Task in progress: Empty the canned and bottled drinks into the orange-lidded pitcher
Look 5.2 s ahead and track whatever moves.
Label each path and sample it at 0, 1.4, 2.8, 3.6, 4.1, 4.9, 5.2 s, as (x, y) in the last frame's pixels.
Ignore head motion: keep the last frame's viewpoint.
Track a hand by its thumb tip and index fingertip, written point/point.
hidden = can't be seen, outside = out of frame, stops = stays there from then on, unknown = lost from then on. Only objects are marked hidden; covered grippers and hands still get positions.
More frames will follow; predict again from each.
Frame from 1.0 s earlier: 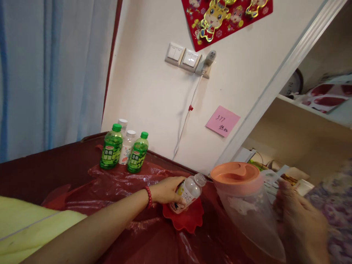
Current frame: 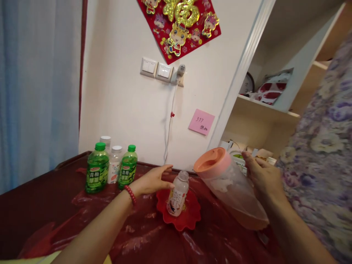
left hand: (174, 189)/(175, 167) (165, 152)/(161, 147) stops

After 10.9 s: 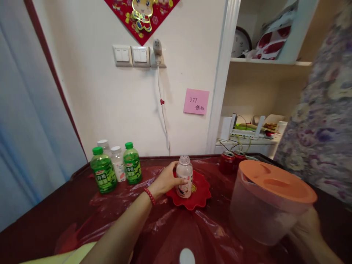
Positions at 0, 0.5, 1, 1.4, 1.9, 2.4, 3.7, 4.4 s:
white bottle cap: (187, 257) (187, 257) (187, 257) outside (193, 169) (186, 159) (185, 160) (185, 157)

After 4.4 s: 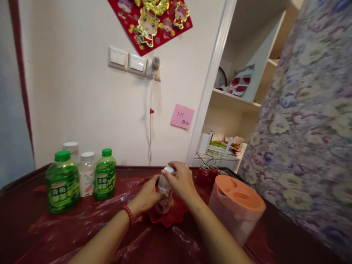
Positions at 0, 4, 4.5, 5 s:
clear bottle with white and yellow label: (164, 192) (203, 171) stops
white bottle cap: (169, 169) (205, 157) stops
green tea bottle: (105, 175) (104, 183) (110, 180) (133, 161)
green bottle cap: (107, 153) (106, 156) (117, 162) (151, 153)
left hand: (168, 194)/(166, 179) (117, 166)/(110, 150) (118, 178)/(113, 164) (144, 167)/(140, 149)

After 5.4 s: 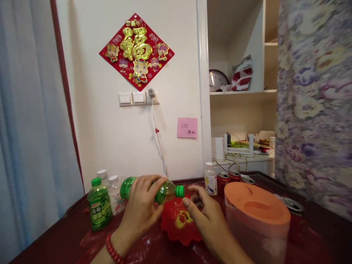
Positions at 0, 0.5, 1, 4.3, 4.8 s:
green tea bottle: (150, 190) (154, 192) (153, 193) (182, 199) (183, 196)
green bottle cap: (180, 191) (185, 201) (184, 204) hidden hidden
left hand: (156, 199)/(168, 179) (158, 202)/(173, 185) (157, 202)/(173, 186) (185, 197)/(177, 181) (177, 189)/(167, 175)
right hand: (185, 198)/(185, 192) (185, 203)/(182, 198) (185, 198)/(182, 204) unknown

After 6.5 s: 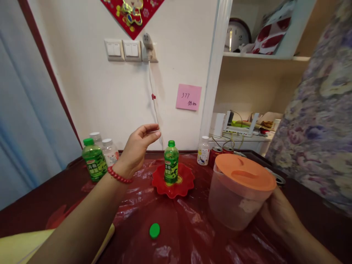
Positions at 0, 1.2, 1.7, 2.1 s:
clear pitcher with orange lid: (238, 192) hidden (180, 141) (178, 139)
green tea bottle: (171, 163) (164, 163) stops
left hand: (163, 133)/(158, 127) (172, 166)/(170, 150) (173, 166)/(171, 153) (173, 166)/(171, 153)

